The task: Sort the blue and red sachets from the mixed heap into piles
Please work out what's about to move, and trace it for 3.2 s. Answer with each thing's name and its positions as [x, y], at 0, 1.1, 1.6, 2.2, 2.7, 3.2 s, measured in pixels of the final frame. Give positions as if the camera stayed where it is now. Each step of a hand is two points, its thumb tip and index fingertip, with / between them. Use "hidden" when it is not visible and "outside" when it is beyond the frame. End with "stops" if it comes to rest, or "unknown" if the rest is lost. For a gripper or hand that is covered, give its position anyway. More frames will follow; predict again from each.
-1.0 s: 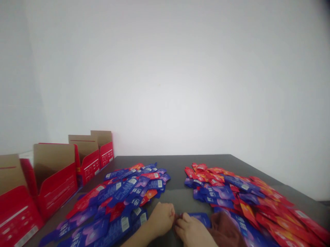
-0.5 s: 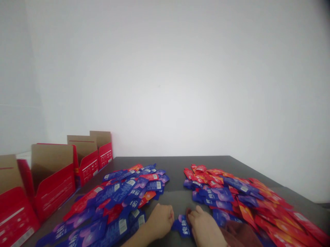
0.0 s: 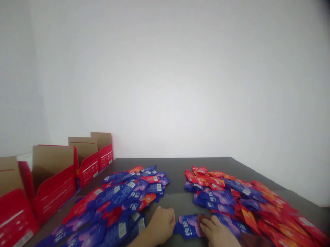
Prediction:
blue sachet: [192, 226] [193, 226] [193, 223] [192, 218] [188, 219] [189, 219]
brown cloth: [249, 241] [242, 241] [236, 237] [213, 226] [235, 240] [232, 237]
left hand: [171, 222]/[173, 225] [172, 221]/[173, 225] [171, 221]/[173, 225] [177, 225]/[178, 228] [172, 223]/[177, 218] [169, 224]/[176, 214]
right hand: [210, 233]/[197, 226] [200, 239]/[188, 231] [191, 239]/[179, 233] [221, 228]/[204, 212] [192, 223]/[181, 217] [204, 216]/[195, 211]

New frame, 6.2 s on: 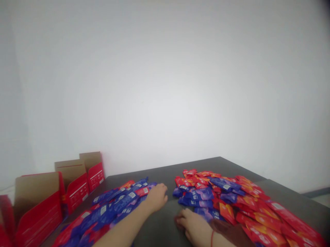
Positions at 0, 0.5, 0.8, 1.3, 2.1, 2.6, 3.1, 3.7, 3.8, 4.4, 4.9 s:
blue sachet: [199, 195] [200, 198] [182, 215] [178, 227] [179, 223] [179, 225] [177, 230] [174, 232] [177, 227] stops
brown cloth: [228, 231] [228, 233] [228, 234] [229, 235] [217, 234] [221, 234] [224, 232] [220, 231] [217, 232] [218, 233] [222, 237]
left hand: [165, 196]/[166, 192] [195, 205]/[193, 193] [175, 227]/[177, 210] [165, 233]/[168, 225] [163, 232]/[170, 225] [169, 239]/[172, 221] [173, 235]/[173, 223] [175, 244]/[174, 222] [174, 244]/[174, 222] [170, 236]/[173, 226] [169, 236]/[171, 224]

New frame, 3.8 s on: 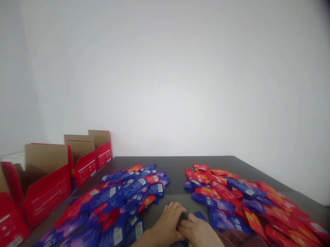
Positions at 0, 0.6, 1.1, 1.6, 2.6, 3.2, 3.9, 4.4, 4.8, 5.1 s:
blue sachet: [192, 225] [191, 225] [192, 223] [191, 225] [190, 207] [186, 212] [189, 211] [178, 214] [181, 214] [187, 211]
brown cloth: [239, 239] [242, 242] outside [251, 242] [251, 239] [234, 237] [227, 232] [229, 230] [232, 229] [227, 229]
left hand: [187, 240]/[187, 217] [183, 232]/[186, 221] [181, 231]/[183, 219] [180, 230]/[183, 218] [177, 211]/[181, 211] [169, 220]/[175, 210] [167, 218]/[177, 201] [168, 217]/[176, 196] [168, 219]/[175, 197] [169, 216]/[174, 197]
right hand: [190, 238]/[177, 232] [196, 242]/[184, 236] outside [216, 227]/[201, 215] [214, 206]/[204, 204] [190, 226]/[181, 227] [181, 222]/[173, 221] [185, 217]/[178, 217] [194, 214]/[186, 213] [183, 224]/[172, 221]

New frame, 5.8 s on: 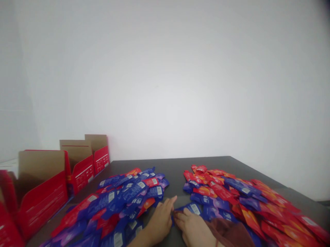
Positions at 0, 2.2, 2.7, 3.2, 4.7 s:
blue sachet: [188, 211] [143, 178] [129, 188] stops
blue sachet: [219, 214] [219, 214] [235, 227] [198, 200] [190, 218]
brown cloth: [230, 233] hidden hidden hidden [244, 242]
left hand: [166, 220]/[176, 199] [150, 182]/[148, 181] [241, 244]/[236, 220] [197, 199]/[193, 187] [171, 221]/[177, 212]

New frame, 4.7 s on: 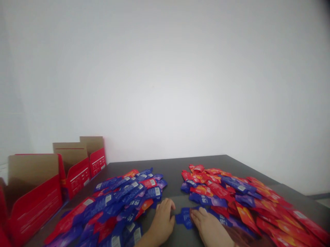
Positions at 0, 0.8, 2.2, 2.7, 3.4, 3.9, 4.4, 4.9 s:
blue sachet: [188, 217] [190, 218] [191, 216] [192, 216] [192, 217] [192, 216] [196, 214] [191, 215]
brown cloth: [240, 238] [237, 235] [245, 233] [240, 234] [246, 238] [243, 238] [236, 237] [238, 236]
left hand: [170, 221]/[176, 212] [174, 222]/[179, 203] [174, 221]/[180, 205] [174, 220]/[180, 206] stops
right hand: [199, 222]/[188, 214] [204, 221]/[193, 212] [206, 217]/[197, 211] [204, 233]/[188, 220] [211, 225]/[197, 212] [205, 230]/[190, 221] [186, 229]/[174, 224] [201, 228]/[187, 220]

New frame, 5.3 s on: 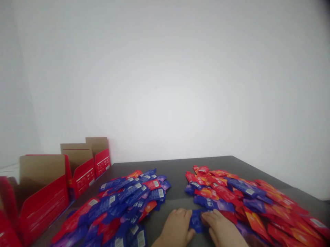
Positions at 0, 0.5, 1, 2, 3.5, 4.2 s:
blue sachet: [198, 220] [203, 220] [206, 217] [193, 218] [196, 221] [201, 214]
brown cloth: [252, 241] [259, 243] outside [253, 246] outside outside
left hand: [193, 234]/[194, 217] [196, 229]/[197, 218] [200, 232]/[200, 221] [177, 222]/[183, 220] [181, 218]/[189, 216] [198, 234]/[191, 209]
right hand: [215, 227]/[200, 217] [219, 220]/[208, 217] [218, 217]/[205, 209] [193, 232]/[186, 232] [215, 228]/[202, 218] [223, 240]/[207, 235]

